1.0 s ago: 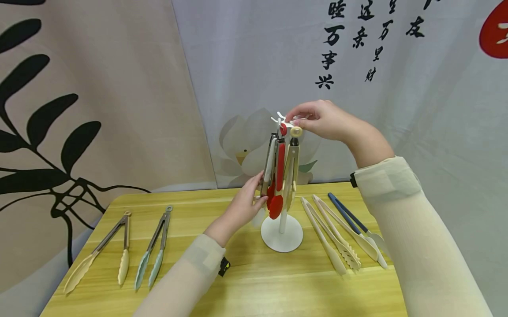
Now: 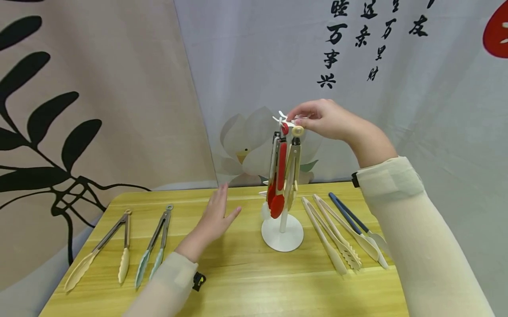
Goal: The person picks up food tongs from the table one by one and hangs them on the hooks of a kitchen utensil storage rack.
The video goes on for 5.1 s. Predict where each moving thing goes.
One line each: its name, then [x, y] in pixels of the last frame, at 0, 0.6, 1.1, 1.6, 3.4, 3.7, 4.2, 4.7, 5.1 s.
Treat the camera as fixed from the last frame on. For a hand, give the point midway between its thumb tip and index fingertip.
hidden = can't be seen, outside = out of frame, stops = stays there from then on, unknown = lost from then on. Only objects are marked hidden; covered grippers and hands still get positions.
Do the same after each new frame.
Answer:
mint-green steel tongs: [157, 245] [157, 245] [157, 241] [157, 241] [160, 238] [165, 234] [173, 227] [180, 221] [186, 216]
left hand: [230, 193] [192, 215] [177, 229] [169, 237] [154, 241] [156, 240] [165, 236] [172, 225] [179, 221]
right hand: [287, 123] [287, 122] [288, 115] [285, 124] [284, 121] [285, 120] [283, 120] [278, 121] [274, 123]

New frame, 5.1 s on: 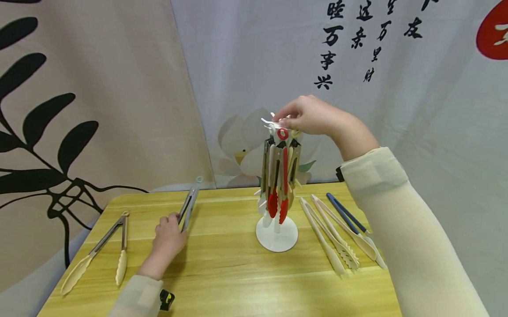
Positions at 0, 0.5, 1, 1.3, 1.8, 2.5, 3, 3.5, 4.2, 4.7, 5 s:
mint-green steel tongs: [184, 217] [193, 210] [198, 202] [204, 198] [212, 192] [222, 187] [226, 184] [231, 179] [238, 171] [239, 166] [239, 166]
left hand: [177, 222] [186, 216] [193, 210] [200, 205] [208, 200] [218, 197] [222, 194] [226, 189] [232, 181] [233, 177] [233, 177]

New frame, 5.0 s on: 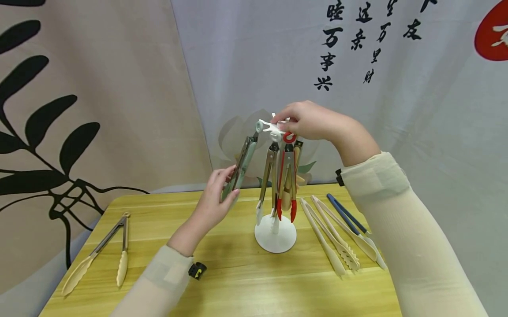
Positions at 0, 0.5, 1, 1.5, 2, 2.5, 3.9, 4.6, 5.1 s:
mint-green steel tongs: [240, 167] [241, 168] [242, 169] [241, 170] [244, 171] [248, 170] [258, 174] stops
left hand: [233, 178] [233, 178] [234, 180] [234, 180] [236, 180] [240, 178] [244, 188] [207, 200] [177, 206]

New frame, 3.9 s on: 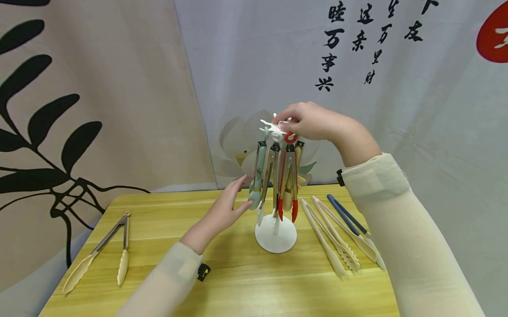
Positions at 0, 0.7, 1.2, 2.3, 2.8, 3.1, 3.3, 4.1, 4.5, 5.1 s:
cream-tipped steel tongs: [110, 248] [110, 248] [110, 248] [110, 248] [109, 248] [110, 248] [111, 248] [119, 244] [126, 232] [147, 213]
left hand: [245, 188] [208, 199] [178, 206] [121, 233] [113, 244] [112, 248] [113, 250] [120, 245] [126, 233] [145, 216]

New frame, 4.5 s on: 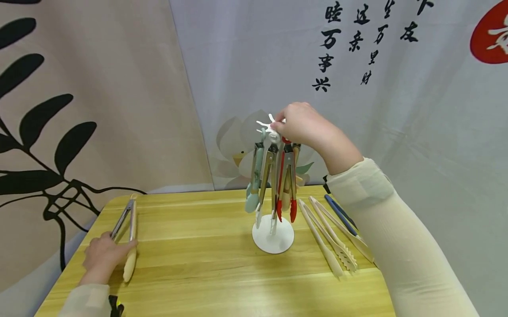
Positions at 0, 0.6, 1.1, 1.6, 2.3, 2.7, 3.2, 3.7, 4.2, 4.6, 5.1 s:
cream-tipped steel tongs: [121, 236] [141, 216] [160, 205] [174, 199] [192, 188] [200, 184] [212, 179] [220, 176] [227, 173] [233, 171] [237, 171]
left hand: [121, 236] [140, 219] [157, 207] [171, 202] [191, 192] [198, 189] [209, 187] [218, 186] [224, 184] [228, 184] [230, 184]

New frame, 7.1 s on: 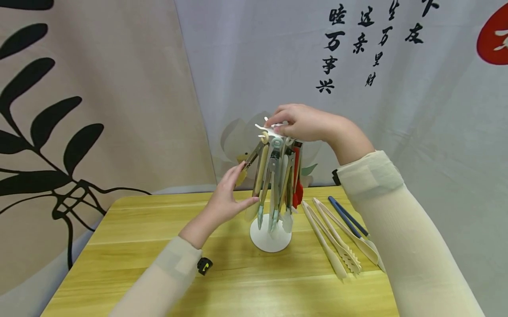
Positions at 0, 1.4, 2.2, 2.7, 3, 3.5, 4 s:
cream-tipped steel tongs: [255, 171] [257, 183] stops
left hand: [248, 179] [250, 173] [268, 122] [286, 118] [291, 128] [289, 136] [289, 138]

